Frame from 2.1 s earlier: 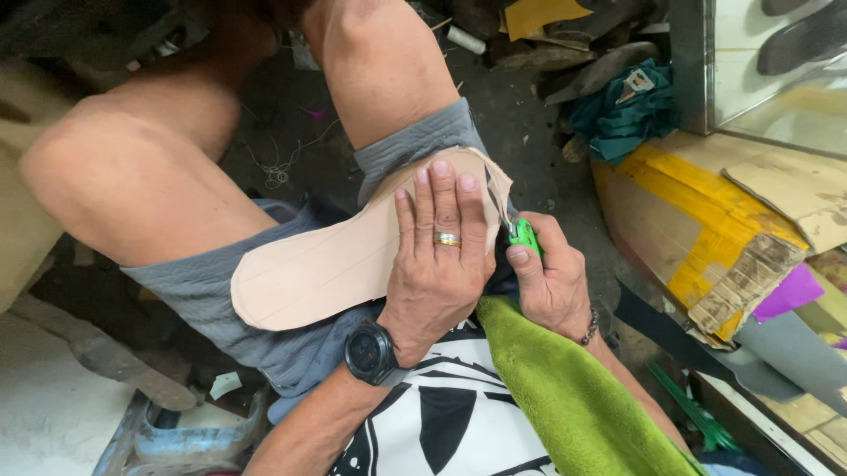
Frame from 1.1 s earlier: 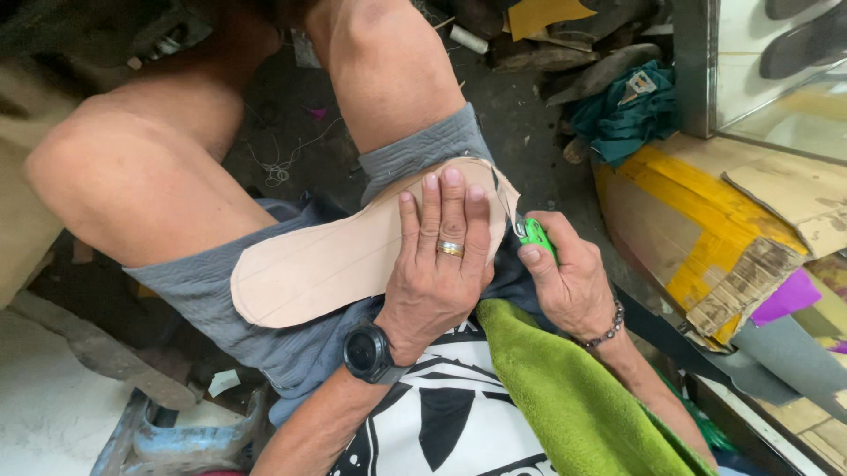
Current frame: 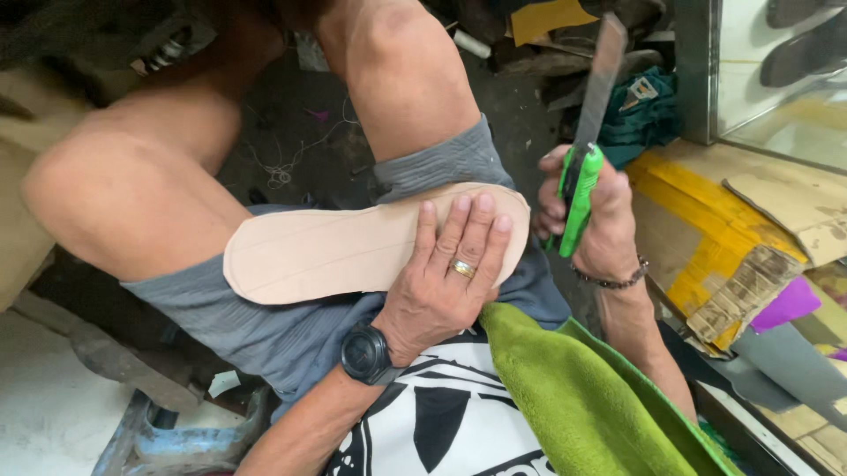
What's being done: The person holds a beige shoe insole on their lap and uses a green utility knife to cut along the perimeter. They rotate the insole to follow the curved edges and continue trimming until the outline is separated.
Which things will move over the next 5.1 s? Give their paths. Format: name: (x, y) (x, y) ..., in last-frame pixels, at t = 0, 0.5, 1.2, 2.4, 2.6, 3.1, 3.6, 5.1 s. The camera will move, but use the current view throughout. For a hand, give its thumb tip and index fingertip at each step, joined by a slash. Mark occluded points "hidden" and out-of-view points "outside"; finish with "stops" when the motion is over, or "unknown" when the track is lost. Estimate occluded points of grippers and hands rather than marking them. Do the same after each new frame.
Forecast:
beige shoe insole: (375, 247) (368, 245) (351, 203) (352, 197) (353, 200) (358, 193) (351, 198) (340, 178)
green utility knife: (584, 161) (595, 176) (584, 178) (527, 241) (523, 233) (537, 253) (526, 231) (523, 249)
left hand: (501, 282)/(506, 230) (501, 329)/(484, 275) (470, 261)/(481, 233) (468, 253)/(478, 227) (466, 254)/(477, 231) (473, 258)/(484, 239) (468, 256)/(479, 238) (471, 247)/(484, 240)
right hand: (617, 184)/(545, 175) (519, 217)/(540, 173) (515, 218)/(539, 178) (530, 267)/(523, 234) (523, 255)/(519, 218) (537, 278)/(533, 242) (528, 253)/(522, 223) (524, 273)/(523, 241)

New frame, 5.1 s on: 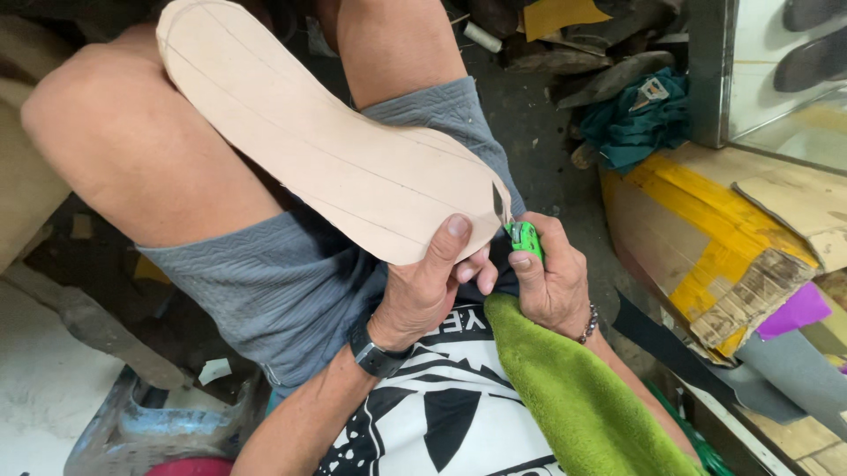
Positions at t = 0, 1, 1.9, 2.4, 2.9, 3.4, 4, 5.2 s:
beige shoe insole: (337, 152) (339, 142) (339, 139) (336, 141) (331, 143) (333, 137) stops
green utility knife: (521, 237) (525, 240) (520, 211) (533, 255) (525, 248) (528, 249) (524, 239) (521, 236)
left hand: (468, 229)/(482, 223) (467, 227)/(482, 269) (471, 227)/(485, 263) (465, 239)/(474, 279) (466, 239)/(476, 278) (467, 235)/(482, 278) (470, 234)/(482, 268) (467, 235)/(479, 281)
right hand: (522, 261)/(523, 229) (524, 262)/(518, 238) (516, 226)/(506, 203) (537, 279)/(526, 255) (525, 268)/(512, 245) (531, 269)/(519, 245) (524, 255)/(511, 236) (525, 254)/(507, 237)

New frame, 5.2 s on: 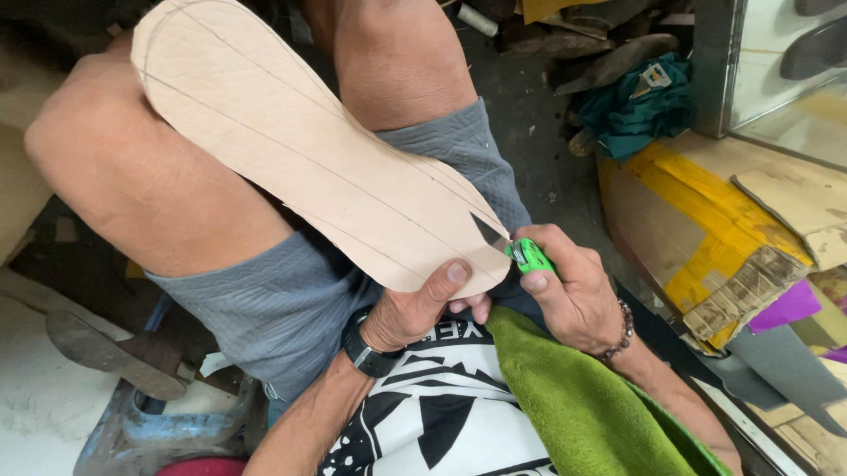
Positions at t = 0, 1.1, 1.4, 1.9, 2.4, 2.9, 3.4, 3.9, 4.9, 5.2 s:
beige shoe insole: (326, 163) (329, 159) (336, 167) (375, 146) (386, 209) (395, 213) (368, 220) (354, 216) (379, 250) (382, 245)
green utility knife: (527, 255) (533, 258) (604, 241) (596, 219) (578, 251) (542, 234) (542, 242) (523, 251) (510, 194) (496, 193)
left hand: (474, 267)/(486, 312) (475, 272)/(485, 312) (477, 284)/(486, 324) (483, 289)/(485, 282) (328, 159)/(350, 152) (374, 194)/(397, 192) (305, 197)/(334, 176) (368, 256)/(375, 245) (401, 285)/(394, 266) (399, 296)/(391, 272)
right hand: (531, 276)/(512, 253) (536, 281)/(521, 258) (620, 250)/(570, 233) (513, 274)/(536, 206) (509, 306)/(528, 241) (493, 279)/(507, 226) (495, 300)/(501, 245) (481, 320)/(486, 254) (466, 248)/(470, 206) (446, 253)/(456, 200)

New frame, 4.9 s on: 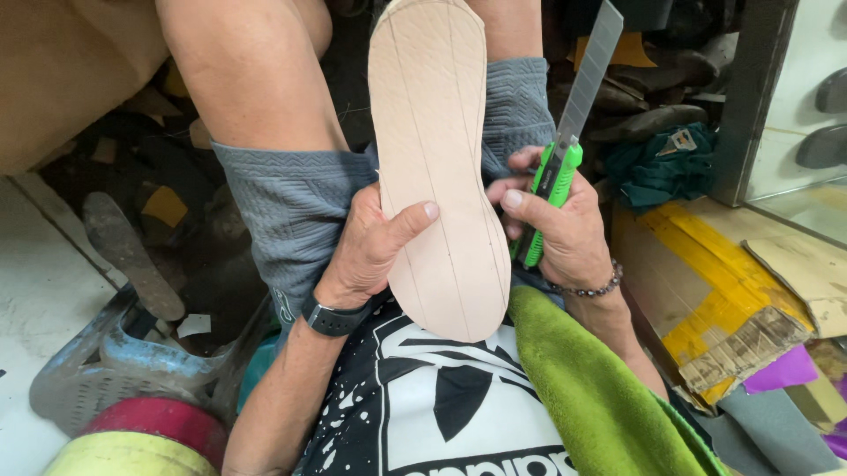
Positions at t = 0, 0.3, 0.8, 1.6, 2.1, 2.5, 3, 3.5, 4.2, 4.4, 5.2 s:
beige shoe insole: (437, 175) (437, 177) (415, 189) (397, 174) (373, 157) (359, 147) (358, 158) (368, 149) (430, 126) stops
green utility knife: (559, 163) (547, 156) (534, 216) (571, 280) (583, 222) (589, 187) (591, 166) (594, 178) (587, 245) (574, 265) (580, 261)
left hand: (449, 210)/(444, 196) (448, 215)/(443, 196) (432, 217)/(431, 219) (414, 202)/(415, 209) (364, 178)/(387, 156) (357, 184)/(373, 146) (345, 183)/(368, 147) (360, 178)/(377, 137) (470, 181)/(462, 168) (467, 177)/(462, 165) (385, 159)/(428, 132)
right hand: (507, 204)/(517, 170) (489, 203)/(507, 161) (549, 219)/(505, 218) (595, 281)/(543, 285) (519, 265)/(541, 222) (524, 227)/(550, 183) (529, 203)/(553, 165) (530, 215)/(552, 175) (555, 271)/(554, 243) (585, 281)/(551, 266) (593, 268)/(558, 264)

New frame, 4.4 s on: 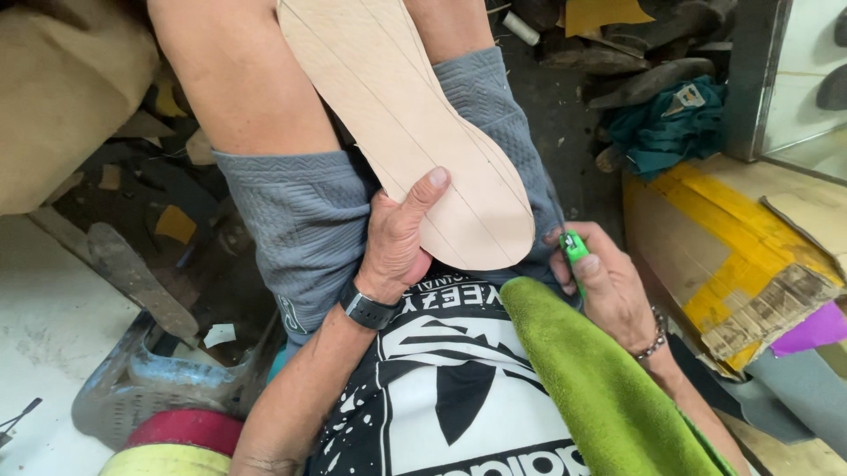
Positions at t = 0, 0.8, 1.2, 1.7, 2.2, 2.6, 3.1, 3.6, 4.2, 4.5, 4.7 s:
green utility knife: (572, 246) (578, 242) (564, 255) (568, 259) (567, 263) (566, 269) (574, 250) (559, 272) (556, 245) (557, 254) (565, 256)
left hand: (445, 170)/(441, 158) (359, 163)/(399, 130) (442, 171)/(443, 158) (447, 169)/(445, 161) (446, 168)/(444, 160) (446, 167)/(443, 157) (446, 171)/(444, 159) (446, 166)/(444, 155) (444, 162)/(442, 150) (461, 186)/(460, 158) (489, 221)/(489, 184)
right hand: (583, 262)/(550, 248) (590, 248)/(557, 246) (573, 271)/(547, 261) (574, 278)/(549, 263) (570, 276)/(552, 262) (572, 285)/(557, 265) (564, 268)/(557, 249) (564, 294)/(553, 268) (561, 266)/(548, 243) (562, 280)/(547, 251) (567, 278)/(552, 250)

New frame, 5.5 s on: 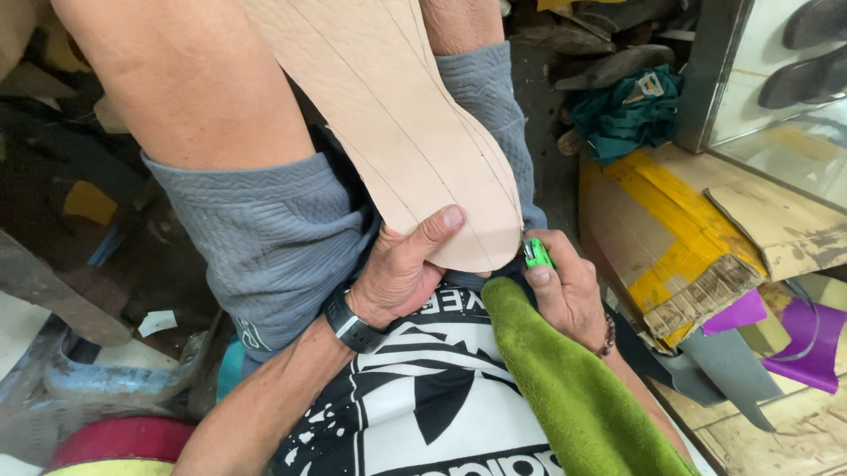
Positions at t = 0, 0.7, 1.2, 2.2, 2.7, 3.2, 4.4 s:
beige shoe insole: (381, 103) (381, 92) (379, 88) (408, 111) (408, 100) (407, 99) (395, 82)
green utility knife: (535, 253) (536, 252) (529, 213) (548, 242) (550, 247) (549, 249) (535, 207)
left hand: (463, 218)/(458, 172) (458, 206)/(449, 158) (460, 205)/(449, 155) (478, 230)/(476, 176) (475, 211)/(472, 165) (471, 209)/(464, 162) (471, 205)/(458, 150)
right hand: (539, 275)/(522, 256) (543, 270)/(521, 264) (533, 232)/(510, 222) (556, 261)/(522, 255) (555, 266)/(528, 259) (560, 263)/(531, 271) (538, 224)/(511, 226)

